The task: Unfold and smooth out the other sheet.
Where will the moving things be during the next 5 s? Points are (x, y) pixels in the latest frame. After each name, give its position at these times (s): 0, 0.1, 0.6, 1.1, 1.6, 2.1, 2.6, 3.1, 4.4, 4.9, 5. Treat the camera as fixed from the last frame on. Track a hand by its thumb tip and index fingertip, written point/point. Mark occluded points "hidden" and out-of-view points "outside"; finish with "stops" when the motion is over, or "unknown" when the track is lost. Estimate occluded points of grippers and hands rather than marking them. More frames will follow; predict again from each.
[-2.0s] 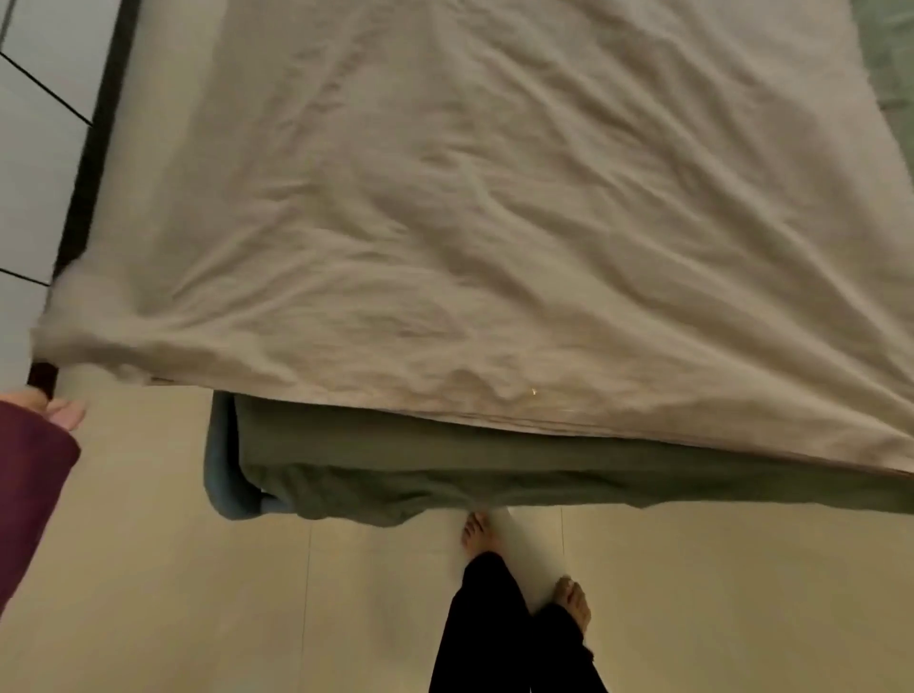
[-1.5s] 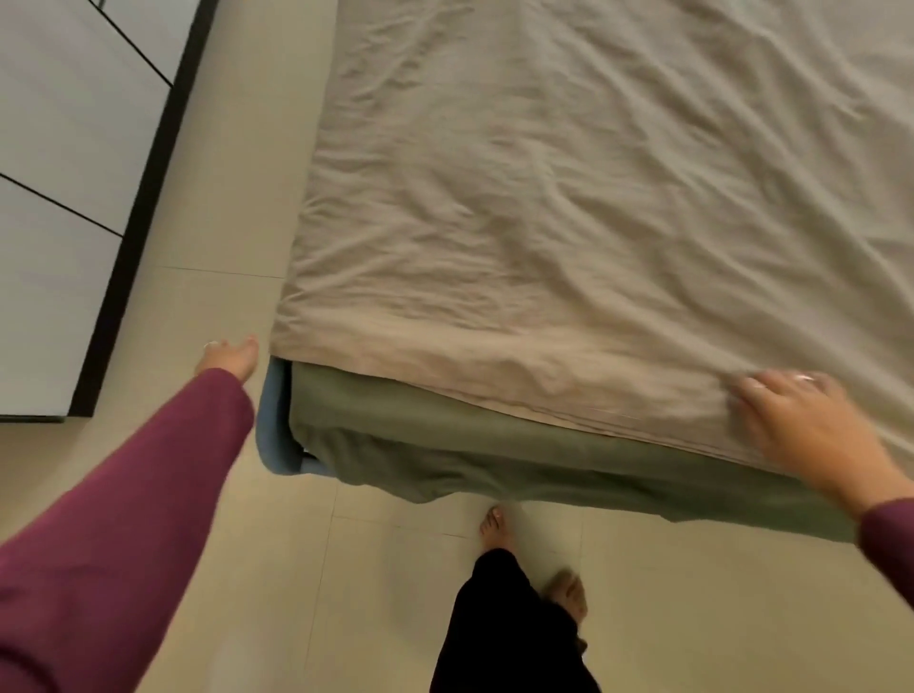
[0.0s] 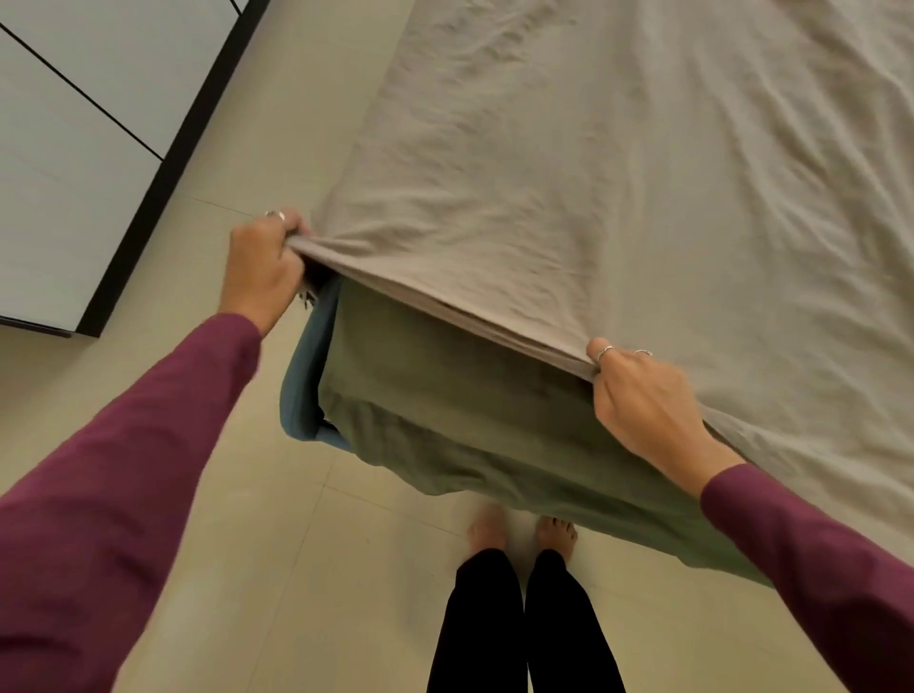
beige sheet: (657, 186) (648, 184) (637, 172) (626, 171) (598, 208) (596, 216) (568, 221) (559, 235) (545, 244) (533, 240) (536, 244)
left hand: (283, 254)/(310, 239) (296, 227)/(320, 221) (320, 223)/(330, 212) (271, 226)/(293, 203) (214, 283)/(223, 313) (307, 287)/(312, 295) (268, 298)/(275, 321) (291, 293)/(291, 309) (272, 342)/(261, 336) (296, 300)/(306, 313) (304, 298)/(320, 318)
right hand: (602, 366)/(604, 379) (572, 369)/(595, 374) (589, 302)/(594, 364) (580, 318)/(592, 359) (564, 461)/(585, 453) (438, 376)/(446, 356) (417, 391)/(395, 377) (391, 382)/(398, 365) (375, 419)/(341, 415) (370, 418)/(339, 416) (365, 414)/(337, 414)

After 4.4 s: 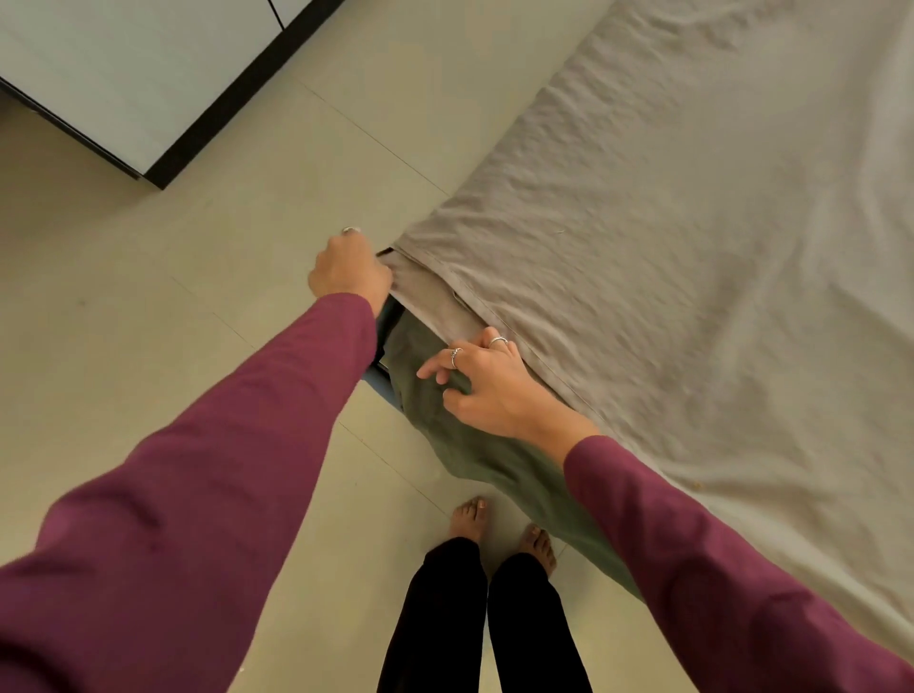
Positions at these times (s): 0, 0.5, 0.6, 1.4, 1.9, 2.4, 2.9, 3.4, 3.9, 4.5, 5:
beige sheet: (714, 272) (703, 262) (703, 267) (706, 226) (717, 214) (720, 223) (709, 227) (699, 224) (701, 235) (744, 253) (912, 279)
left hand: (363, 264)/(351, 254) (404, 230)/(403, 246) (411, 231)/(414, 257) (424, 169)/(429, 175) (461, 186)/(466, 153) (413, 180)/(424, 168) (412, 223)/(414, 231) (444, 268)/(410, 239) (416, 255)/(414, 247) (391, 260)/(392, 266) (472, 351)/(526, 311)
right hand: (451, 388)/(415, 370) (445, 386)/(412, 371) (443, 380)/(413, 368) (541, 292)/(550, 297) (555, 288)/(563, 292) (540, 291)/(537, 300) (513, 309)/(510, 322) (526, 297)/(535, 304) (488, 323)/(508, 319) (473, 327)/(473, 312) (696, 497)/(706, 492)

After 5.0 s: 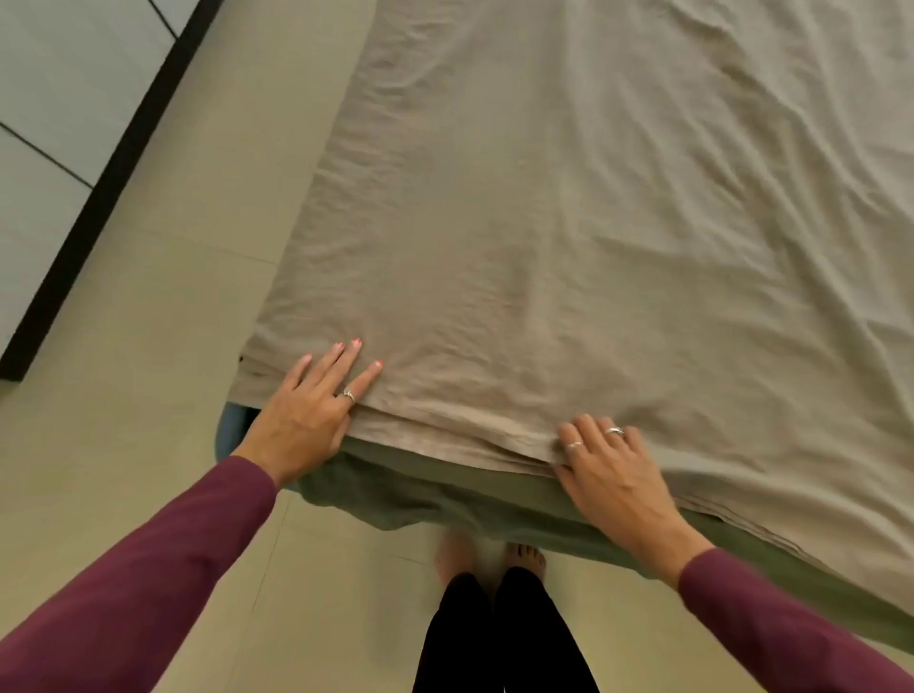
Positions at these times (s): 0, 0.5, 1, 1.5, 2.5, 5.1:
beige sheet: (614, 221) (693, 200) (745, 237) (839, 225) (683, 192) (547, 67)
left hand: (332, 416)/(365, 361) (345, 403)/(375, 359) (574, 419)/(560, 410) (736, 484)/(721, 425) (386, 363)/(357, 311) (311, 152)/(321, 162)
right hand: (557, 454)/(569, 445) (662, 528)/(643, 483) outside outside (770, 377)/(785, 370) (344, 245)/(379, 247)

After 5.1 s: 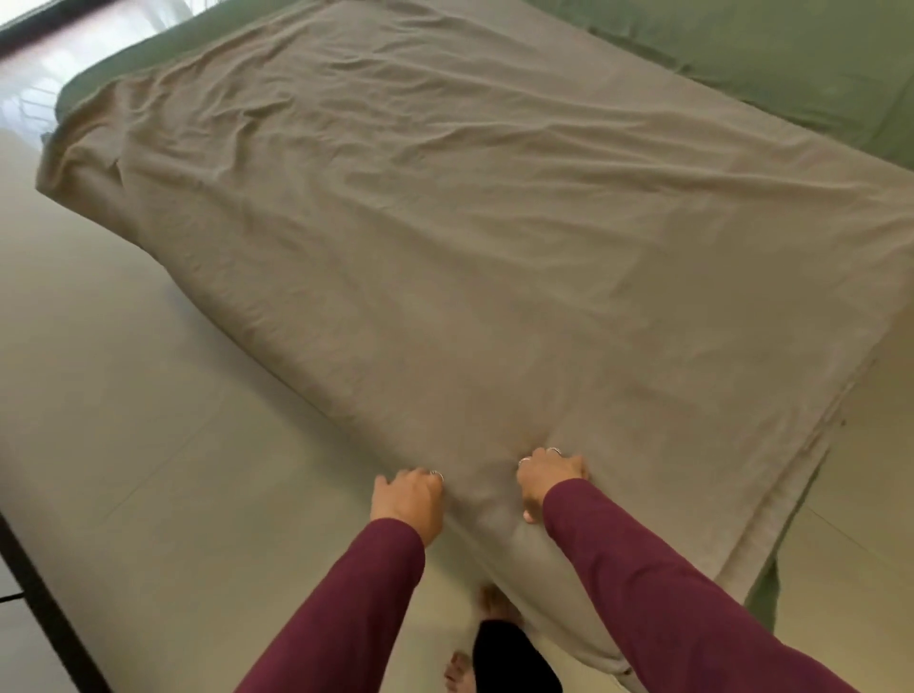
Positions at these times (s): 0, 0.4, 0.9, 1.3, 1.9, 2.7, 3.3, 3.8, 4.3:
beige sheet: (486, 257) (439, 229) (444, 223) (447, 218) (451, 243) (489, 281) (510, 292) (511, 291) (501, 284)
left hand: (430, 491)/(431, 486) (327, 373)/(310, 388) unknown
right hand: (532, 502)/(530, 470) (524, 454)/(528, 460) unknown

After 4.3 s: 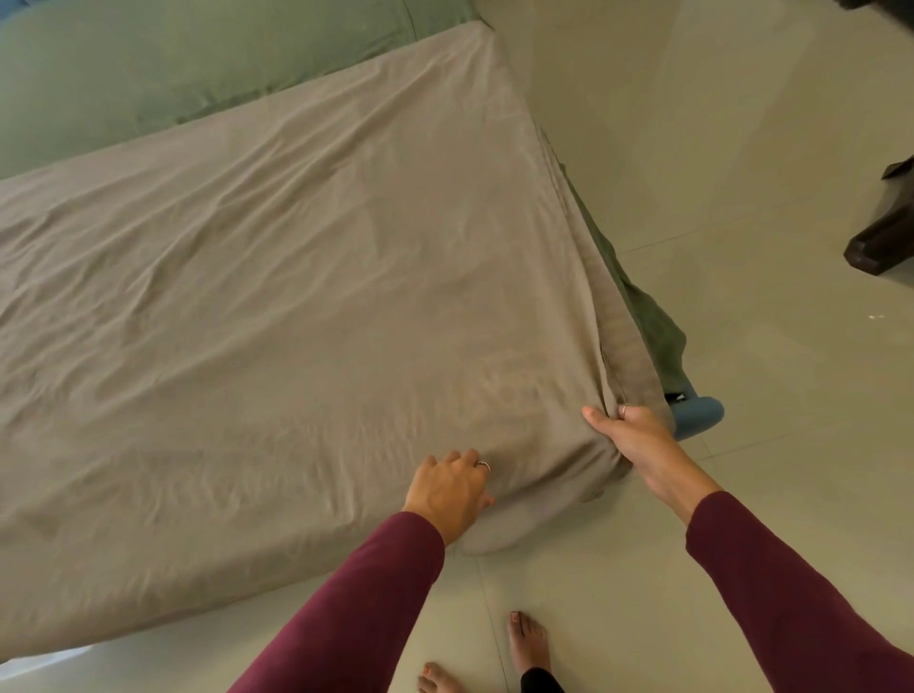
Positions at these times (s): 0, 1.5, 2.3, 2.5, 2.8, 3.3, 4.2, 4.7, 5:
beige sheet: (286, 321) (259, 308) (199, 328) (197, 332) (206, 338) (255, 333) (300, 322) (312, 319) (320, 309)
left hand: (494, 487)/(481, 463) (370, 497)/(365, 477) (288, 527)/(297, 514) (284, 529)/(297, 522) (288, 541)/(302, 525) (385, 528)/(387, 502) (498, 470)/(506, 461) (516, 488)/(528, 463) (494, 476)/(535, 441)
right hand: (584, 405)/(595, 415) (569, 400)/(581, 423) (356, 505)/(363, 500) (376, 519)/(361, 519) (410, 567)/(384, 540) (538, 509)/(505, 485) (613, 404)/(653, 410) (611, 384)/(640, 374) (614, 390)/(626, 400)

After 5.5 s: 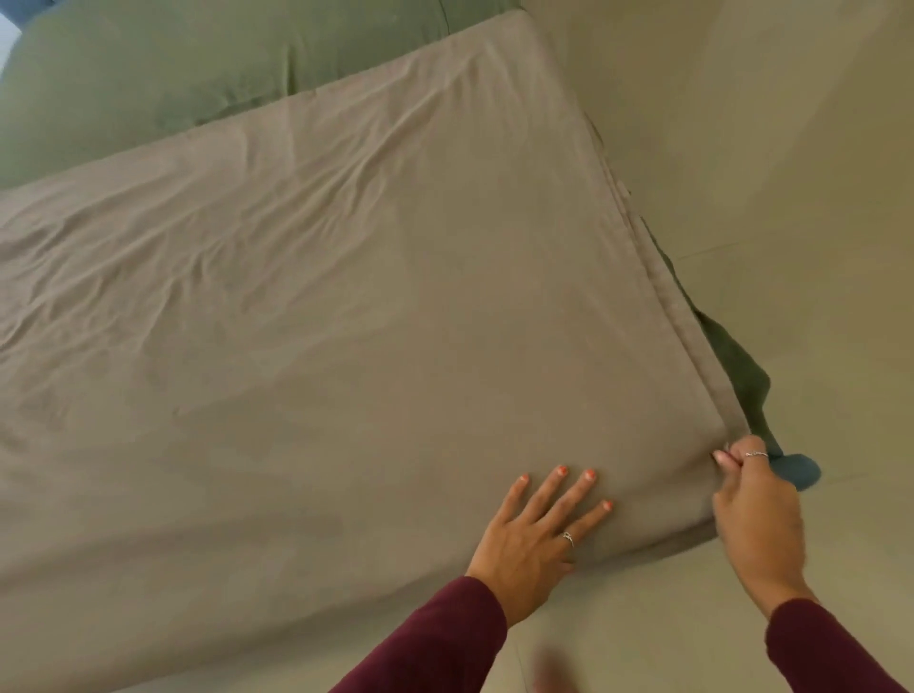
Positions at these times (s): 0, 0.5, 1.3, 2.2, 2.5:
beige sheet: (321, 350) (364, 300) (364, 300) outside outside
left hand: (567, 572)/(598, 492) (359, 540)/(362, 494) outside outside outside
right hand: (730, 461)/(729, 466) (522, 425)/(534, 392) outside outside outside

